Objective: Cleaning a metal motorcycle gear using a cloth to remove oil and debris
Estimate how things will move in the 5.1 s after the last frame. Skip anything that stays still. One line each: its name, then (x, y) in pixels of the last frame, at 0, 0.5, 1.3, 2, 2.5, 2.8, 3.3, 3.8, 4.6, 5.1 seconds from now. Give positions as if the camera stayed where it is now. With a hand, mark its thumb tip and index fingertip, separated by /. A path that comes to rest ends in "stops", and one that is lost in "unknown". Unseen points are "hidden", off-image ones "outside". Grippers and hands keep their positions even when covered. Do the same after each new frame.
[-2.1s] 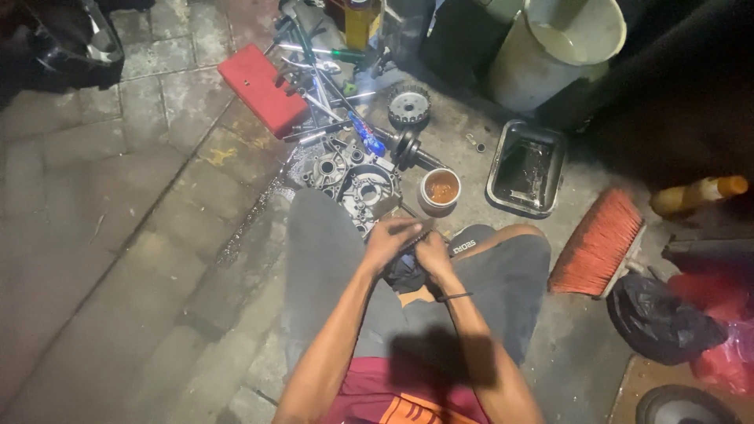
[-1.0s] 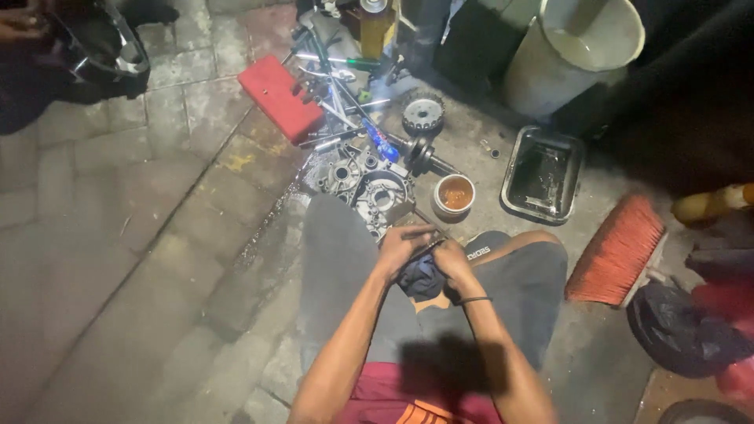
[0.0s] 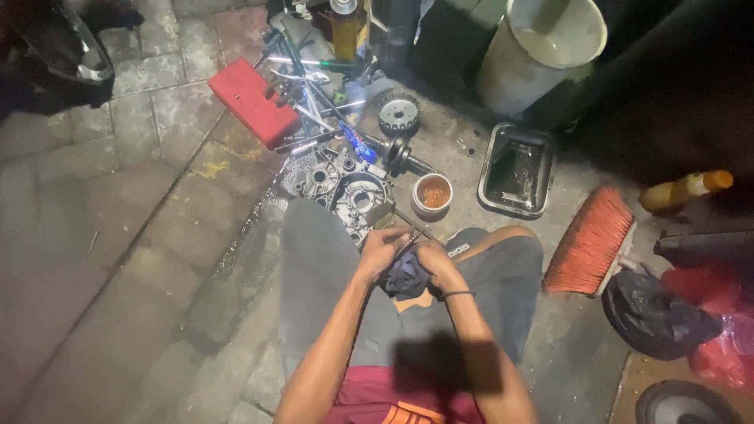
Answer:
toothed metal gear: (406, 246) (402, 254) (407, 249) (411, 252) (411, 249) (409, 251) (407, 254) (408, 245) (382, 231) (394, 247)
dark blue cloth: (404, 276) (407, 280) (399, 283) (408, 284) (407, 285) (410, 282) (407, 287) (410, 284) (430, 263) (409, 275)
left hand: (408, 235)/(411, 230) (407, 240)/(405, 233) (408, 240)/(406, 238) (412, 247)/(406, 231) (410, 242)/(408, 242) (411, 241)/(408, 239) (408, 245)/(407, 235) (402, 243)/(405, 232) (348, 210)/(370, 213) (369, 213)/(399, 213)
right hand: (414, 251)/(416, 248) (412, 252)/(412, 255) (414, 253)/(416, 258) (417, 257)/(420, 253) (418, 250)/(421, 261) (415, 253)/(414, 255) (415, 250)/(413, 253) (412, 245)/(413, 248) (457, 230)/(452, 238) (403, 252)/(409, 254)

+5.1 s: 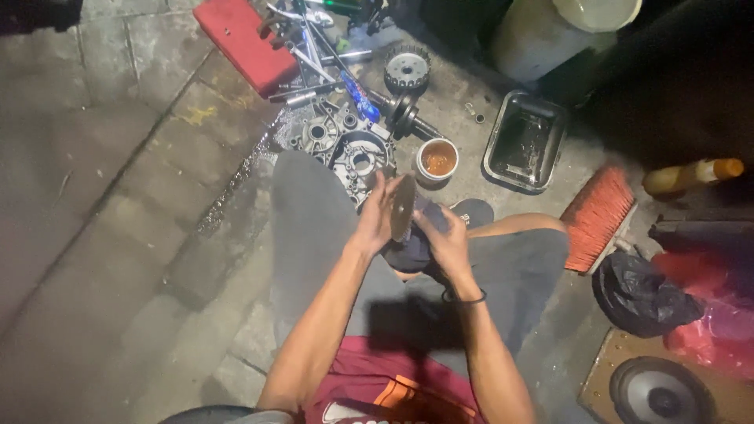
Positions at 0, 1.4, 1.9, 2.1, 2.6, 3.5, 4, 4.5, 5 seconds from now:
dark blue cloth: (418, 239) (439, 239) (434, 246) (431, 242) (434, 235) (434, 240) (432, 241) (431, 245) (423, 249)
left hand: (378, 170)/(409, 171) (376, 184)/(404, 188) (379, 183)/(410, 194) (379, 184)/(408, 194) (378, 181)/(407, 190) (380, 181)/(409, 193) (386, 183)/(411, 199) (384, 197)/(398, 198) (384, 195)/(392, 185)
right hand: (413, 215)/(419, 217) (443, 212)/(442, 202) (424, 215)/(436, 197) (420, 213)/(428, 206) (419, 223)/(426, 205) (424, 206)/(443, 204) (424, 212)/(434, 200) (431, 217)/(435, 217) (425, 219)/(432, 220)

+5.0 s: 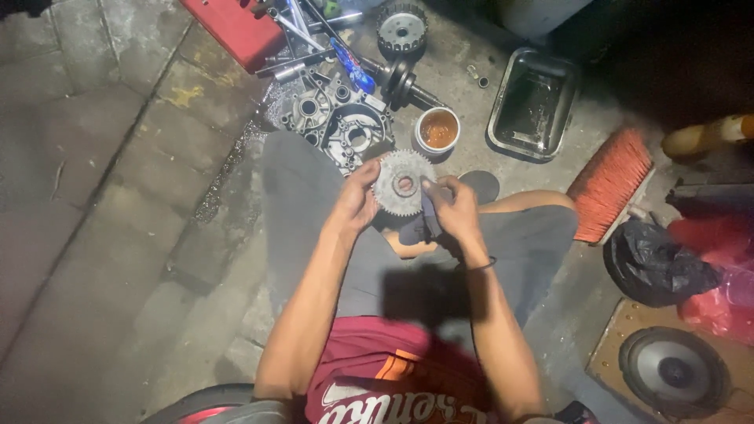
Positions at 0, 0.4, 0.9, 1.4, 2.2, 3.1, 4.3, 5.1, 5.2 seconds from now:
left hand: (381, 164)/(389, 153) (377, 159)/(388, 149) (375, 157)/(385, 149) (372, 156)/(383, 151) (370, 156)/(384, 153) (389, 166)/(384, 156) (410, 193)/(394, 153) (403, 184)/(392, 150) (402, 183)/(393, 150)
right hand: (426, 188)/(433, 189) (419, 197)/(428, 184) (427, 190)/(430, 185) (426, 191)/(431, 183) (423, 184)/(429, 194) (420, 186)/(435, 182) (428, 186)/(439, 183) (428, 183)/(437, 180) (420, 193)/(438, 174)

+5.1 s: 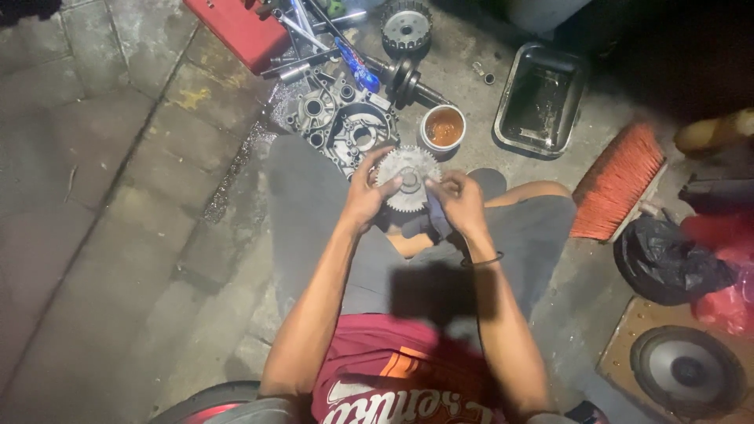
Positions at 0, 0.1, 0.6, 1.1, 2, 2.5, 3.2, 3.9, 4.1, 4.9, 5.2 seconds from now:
dark blue cloth: (431, 218) (432, 220) (432, 216) (428, 217) (429, 219) (430, 217) (432, 222) (442, 203) (439, 212) (431, 211) (432, 207)
left hand: (405, 183)/(394, 150) (404, 183)/(395, 150) (406, 178)/(394, 146) (405, 180)/(397, 150) (396, 169)/(387, 154) (406, 175)/(393, 150) (396, 173)/(386, 154) stops
right hand: (430, 183)/(440, 179) (422, 192)/(441, 173) (440, 174)/(439, 171) (434, 177)/(437, 185) (426, 182)/(434, 176) (424, 187)/(437, 174) (427, 191)/(431, 180) (440, 199)/(438, 180) (431, 200)/(431, 189) (435, 175)/(438, 168) (435, 212)/(437, 167)

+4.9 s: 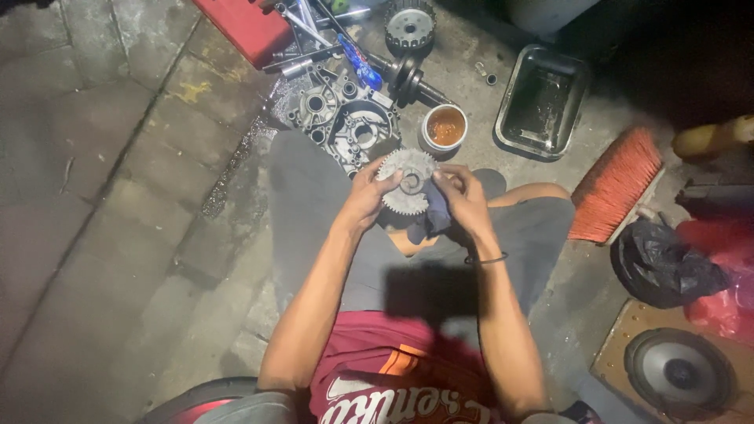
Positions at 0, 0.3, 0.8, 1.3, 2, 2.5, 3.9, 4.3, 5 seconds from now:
toothed metal gear: (409, 181) (408, 179) (389, 162) (402, 175) (407, 181) stops
dark blue cloth: (432, 212) (434, 208) (427, 196) (422, 211) (420, 215) (420, 210) (421, 216) stops
left hand: (403, 175)/(399, 155) (402, 169)/(397, 153) (373, 156)/(367, 143) (392, 163)/(386, 150) (400, 171)/(397, 159) (397, 168)/(395, 159) (405, 168)/(396, 147) stops
right hand: (438, 175)/(441, 169) (437, 212)/(440, 168) (454, 185)/(455, 181) (452, 183)/(444, 174) (421, 198)/(431, 199) (429, 184)/(447, 183) (419, 195)/(435, 179) (426, 191)/(437, 181) (420, 196)/(436, 184)

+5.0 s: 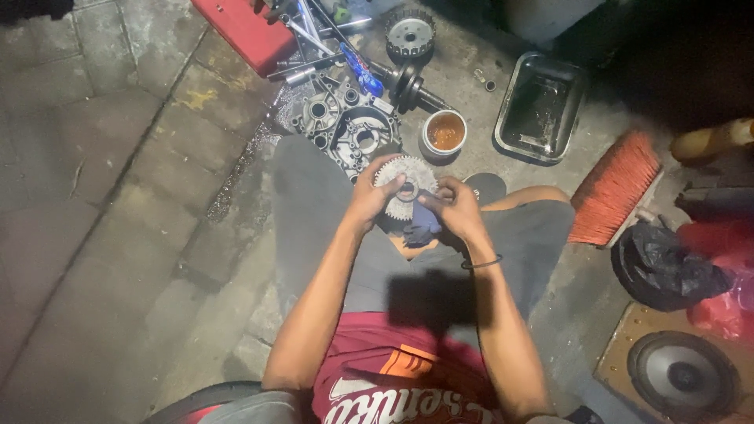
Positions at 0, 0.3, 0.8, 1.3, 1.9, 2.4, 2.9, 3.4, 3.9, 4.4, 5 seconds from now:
left hand: (404, 176)/(398, 154) (405, 176)/(397, 155) (405, 178)/(397, 159) (410, 178)/(399, 159) (403, 179)/(400, 157) (408, 186)/(399, 158) (405, 181)/(398, 164) (406, 181)/(394, 156) (405, 180)/(391, 154) (407, 181)/(394, 158) (406, 180)/(401, 169)
right hand: (418, 202)/(434, 190) (421, 198)/(435, 190) (426, 195)/(435, 193) (435, 181)/(435, 195) (434, 185)/(436, 200) (429, 188)/(430, 202) (426, 187)/(433, 181) (423, 185)/(432, 183) (420, 190)/(431, 188) (426, 184)/(432, 190) (430, 178)/(438, 183)

